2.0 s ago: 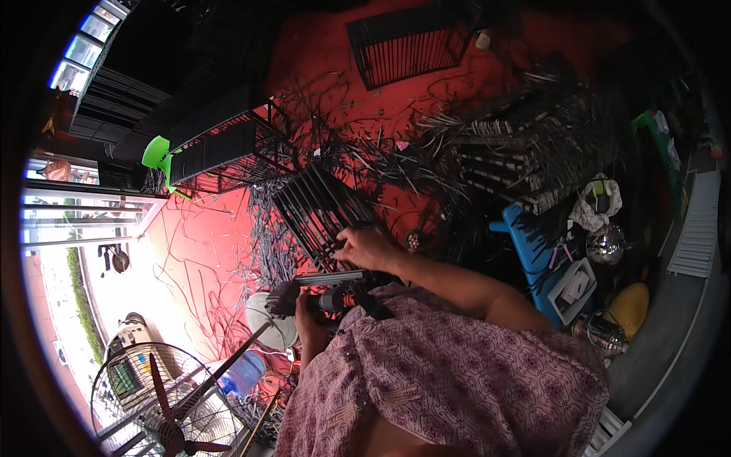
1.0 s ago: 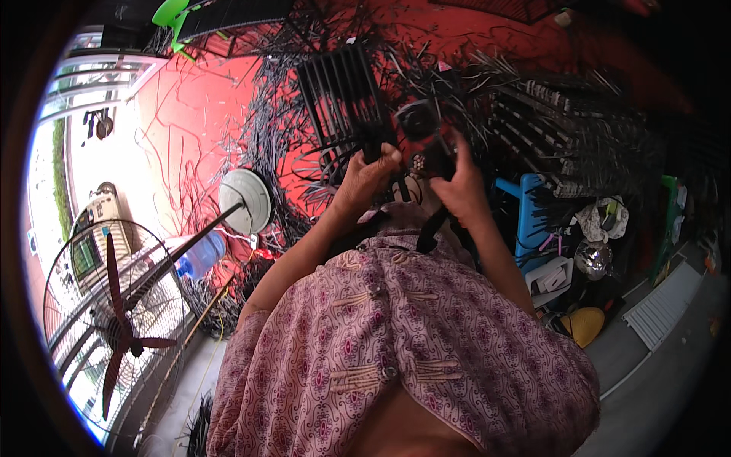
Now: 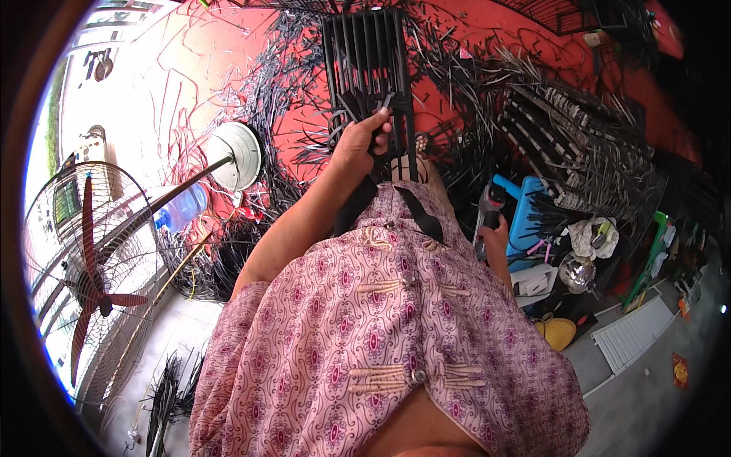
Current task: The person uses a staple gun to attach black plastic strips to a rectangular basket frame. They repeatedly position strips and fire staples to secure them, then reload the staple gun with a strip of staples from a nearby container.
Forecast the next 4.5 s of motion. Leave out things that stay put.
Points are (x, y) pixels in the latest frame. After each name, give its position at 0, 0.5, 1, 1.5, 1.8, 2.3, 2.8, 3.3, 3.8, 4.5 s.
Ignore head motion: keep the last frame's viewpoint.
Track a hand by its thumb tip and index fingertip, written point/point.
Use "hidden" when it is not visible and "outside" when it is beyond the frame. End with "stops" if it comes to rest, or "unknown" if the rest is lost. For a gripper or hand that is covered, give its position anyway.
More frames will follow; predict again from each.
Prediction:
grey pneumatic staple gun: (490, 211) (524, 172) (494, 165) (473, 163) (454, 159) (433, 148) (434, 148) (461, 133) (429, 108) (428, 112)
black rectangular basket frame: (368, 82) (368, 82) (365, 79) (368, 90) (370, 92) (369, 94) (370, 95) (370, 98) (373, 110) (375, 113)
bundle of black plastic strips: (368, 117) (370, 118) (373, 119) (366, 119) (369, 118) (370, 117) (371, 118) (370, 128) (349, 146) (350, 145)
left hand: (383, 109)/(388, 115) (372, 103)/(385, 112) (399, 121)/(400, 131) (399, 118)/(392, 118) (401, 118)/(390, 117) (402, 121)/(389, 122) (403, 120)/(389, 122) (397, 131)/(387, 132) (364, 147)/(364, 152) (368, 147)/(365, 154)
right hand: (481, 230)/(497, 212) (496, 197)/(514, 181) (475, 191)/(484, 183) (460, 189)/(471, 170) (450, 182)/(460, 156) (439, 167)/(447, 142) (439, 166)/(446, 142) (451, 158)/(457, 159) (421, 123)/(422, 119) (421, 123)/(421, 119)

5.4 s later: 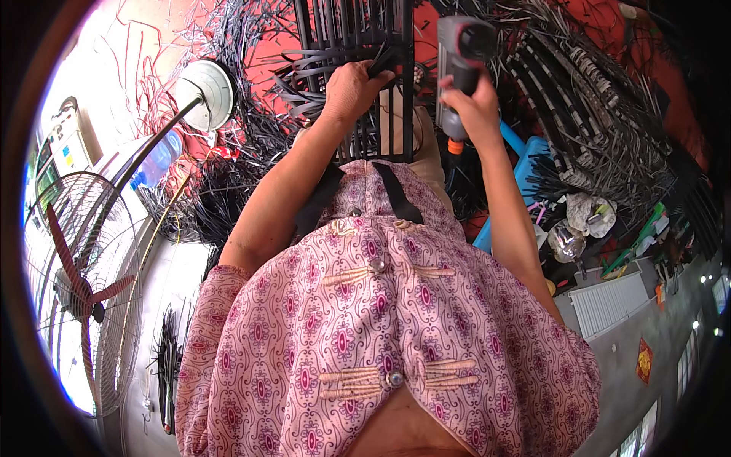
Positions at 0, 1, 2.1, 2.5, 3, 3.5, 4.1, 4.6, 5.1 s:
grey pneumatic staple gun: (460, 66) (443, 116) (437, 116) (434, 113) (479, 118) (493, 133) (490, 124) (472, 135) (445, 129)
black rectangular basket frame: (358, 53) (358, 50) (358, 49) (358, 49) (354, 43) (353, 26) (348, 36) (355, 33) (355, 34)
bundle of black plastic strips: (354, 71) (361, 66) (360, 65) (361, 64) (360, 67) (361, 65) (246, 85) (361, 63) (368, 62)
left hand: (392, 74)/(378, 73) (400, 72)/(383, 68) (400, 74)/(384, 72) (399, 74)/(383, 73) (402, 83)/(391, 68) (390, 76)/(387, 73) (264, 75)/(274, 76) (393, 80)/(386, 77) (396, 74)/(389, 70)
right hand: (448, 90)/(454, 69) (451, 144)/(461, 107) (449, 144)/(457, 109) (443, 140)/(455, 112) (466, 150)/(479, 133) (474, 163)/(486, 151) (471, 157)/(482, 147) (468, 167)/(480, 139) (448, 155)/(461, 124)

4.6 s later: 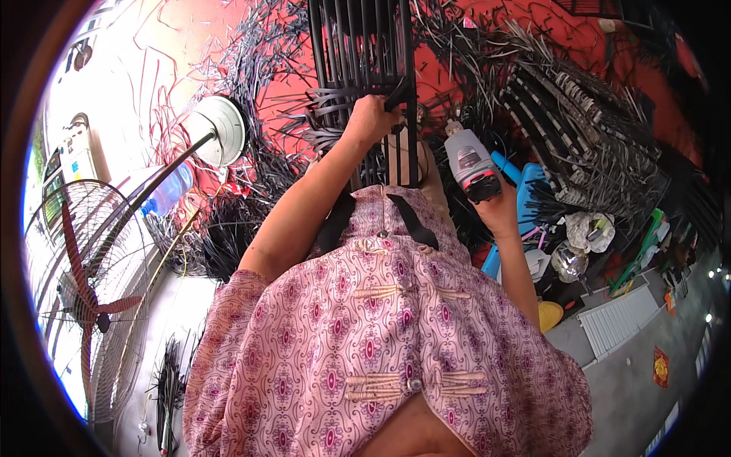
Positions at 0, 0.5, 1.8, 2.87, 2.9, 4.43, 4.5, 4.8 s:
grey pneumatic staple gun: (471, 162) (447, 159) (434, 152) (498, 227) (495, 229) (517, 205) (517, 205) (506, 182)
black rectangular basket frame: (364, 75) (364, 77) (367, 78) (380, 77) (377, 77) (367, 90) stops
bundle of black plastic strips: (371, 103) (376, 102) (375, 102) (208, 132) (191, 141) (357, 140) (360, 138) (368, 125)
left hand: (399, 118)/(393, 115) (401, 112)/(395, 109) (403, 115)/(397, 110) (213, 125)/(220, 125) (196, 133)/(203, 132) (389, 141)/(393, 143) (391, 143)/(385, 147) (395, 133)/(389, 132)
right hand: (469, 191)/(477, 166) (451, 181)/(460, 153) (450, 176)/(453, 146) (480, 236)/(488, 232) (478, 241)/(486, 237) (503, 226)/(510, 222) (504, 221)/(512, 215) (494, 207)/(505, 197)

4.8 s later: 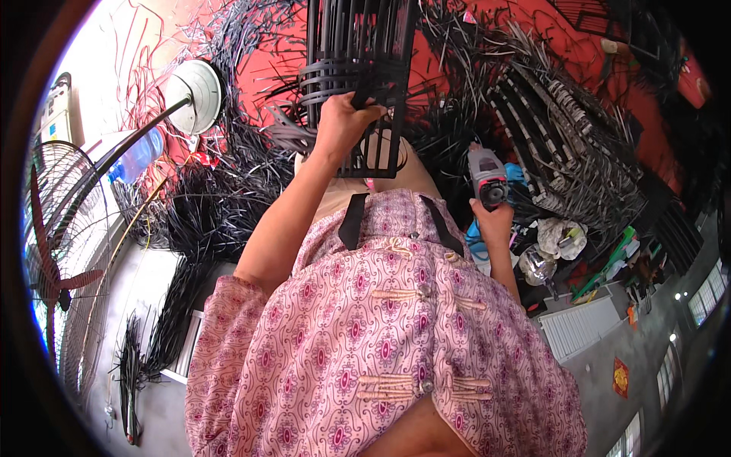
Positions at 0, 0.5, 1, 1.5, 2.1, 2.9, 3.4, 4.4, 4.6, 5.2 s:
grey pneumatic staple gun: (488, 178) (445, 157) (429, 146) (424, 146) (423, 143) (420, 141) (462, 143) (479, 158) (475, 162) (472, 163)
bundle of black plastic strips: (352, 101) (356, 91) (360, 90) (359, 91) (362, 90) (360, 90) (346, 92) (296, 110) (320, 108) (342, 118)
left hand: (380, 113)/(373, 111) (383, 103)/(376, 95) (387, 101)/(379, 95) (386, 103)/(377, 96) (387, 103)/(379, 97) (386, 104)/(378, 98) (370, 84)/(373, 89) (281, 86)/(330, 113) (311, 86)/(352, 120) (348, 90)/(364, 102)
right hand: (473, 203)/(484, 193) (444, 183)/(455, 151) (437, 167)/(443, 138) (431, 170)/(443, 140) (430, 167)/(442, 138) (439, 165)/(439, 135) (453, 176)/(463, 158) (463, 184)/(473, 175) (460, 188)/(471, 177) (458, 190)/(468, 178)

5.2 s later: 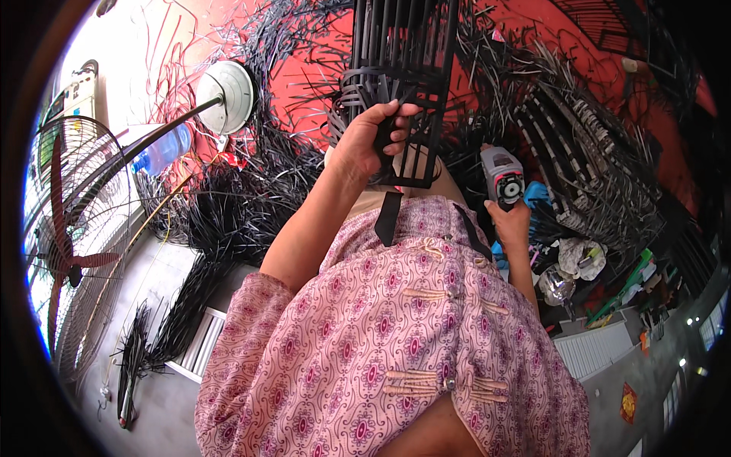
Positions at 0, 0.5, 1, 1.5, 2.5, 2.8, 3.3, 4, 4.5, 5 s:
grey pneumatic staple gun: (503, 177) (502, 174) (499, 171) (477, 169) (459, 161) (458, 160) (466, 159) (492, 169) (501, 169) (490, 175)
bundle of black plastic strips: (385, 123) (394, 121) (400, 111) (402, 98) (405, 98) (405, 98) (407, 101) (384, 92) (132, 144) (401, 120)
left hand: (392, 97)/(407, 110) (417, 112)/(415, 116) (425, 127)/(419, 132) (426, 117)/(409, 110) (433, 117)/(410, 114) (431, 118)/(414, 116) (435, 122)/(422, 108) (403, 97)/(397, 98) (134, 135)/(134, 140) (415, 129)/(418, 135)
right hand: (488, 203)/(498, 192) (487, 201)/(497, 190) (484, 199)/(495, 187) (475, 192)/(485, 169) (467, 184)/(477, 155) (469, 184)/(476, 153) (471, 182)/(479, 159) (481, 196)/(491, 181) (488, 196)/(499, 181) (482, 202)/(495, 187)

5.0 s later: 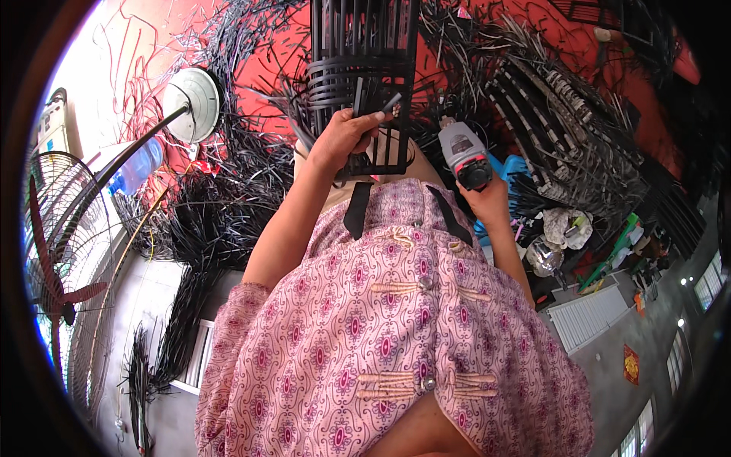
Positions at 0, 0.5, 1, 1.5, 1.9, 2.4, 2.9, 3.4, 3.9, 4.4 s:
grey pneumatic staple gun: (465, 154) (451, 157) (433, 152) (431, 147) (429, 145) (430, 142) (499, 156) (480, 153) (468, 158) (465, 158)
bundle of black plastic strips: (365, 107) (369, 95) (375, 92) (376, 93) (376, 93) (374, 98) (231, 129) (311, 114) (362, 115) (368, 116)
left hand: (381, 116)/(385, 122) (387, 110)/(381, 107) (390, 108)/(380, 102) (395, 107)/(383, 104) (394, 106)/(382, 102) (388, 105)/(380, 103) (224, 110)/(238, 111) (301, 96)/(333, 114) (383, 103)/(393, 111) (370, 91)/(392, 103)
right hand: (459, 183)/(470, 166) (452, 186)/(459, 162) (438, 177)/(451, 148) (439, 172)/(450, 142) (438, 172)/(448, 141) (438, 167)/(446, 139) (481, 178)/(488, 176) (463, 181)/(472, 170) (456, 188)/(468, 170) (454, 186)/(467, 168)

